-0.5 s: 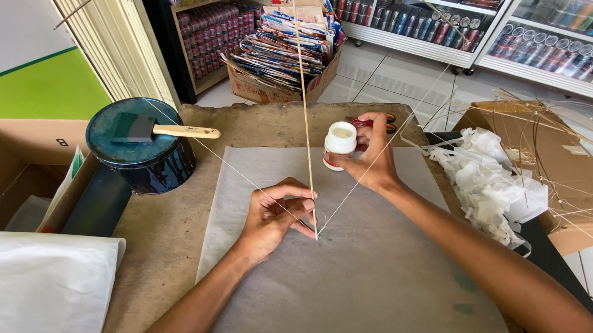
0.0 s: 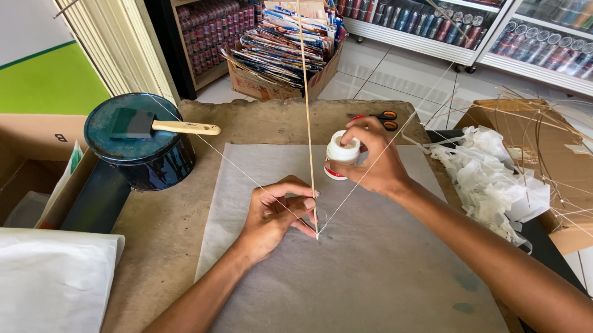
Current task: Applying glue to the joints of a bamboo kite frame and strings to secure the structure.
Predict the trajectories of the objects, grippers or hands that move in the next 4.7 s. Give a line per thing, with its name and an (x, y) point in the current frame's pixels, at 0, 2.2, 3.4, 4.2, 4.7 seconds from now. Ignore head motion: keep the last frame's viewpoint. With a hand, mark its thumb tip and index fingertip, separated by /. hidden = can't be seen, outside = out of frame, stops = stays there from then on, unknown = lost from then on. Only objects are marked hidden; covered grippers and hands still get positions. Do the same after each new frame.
bamboo kite frame with strings: (305, 74) (324, 135) (309, 206) (277, 210) (271, 211)
left hand: (314, 204)/(319, 195) (320, 291)/(320, 291) (296, 122)/(323, 118) (260, 124)/(291, 119) (252, 124)/(283, 118)
right hand: (328, 163)/(346, 143) (349, 37)/(355, 25) (327, 137)/(339, 100) (345, 163)/(357, 134) (384, 175)/(404, 139)

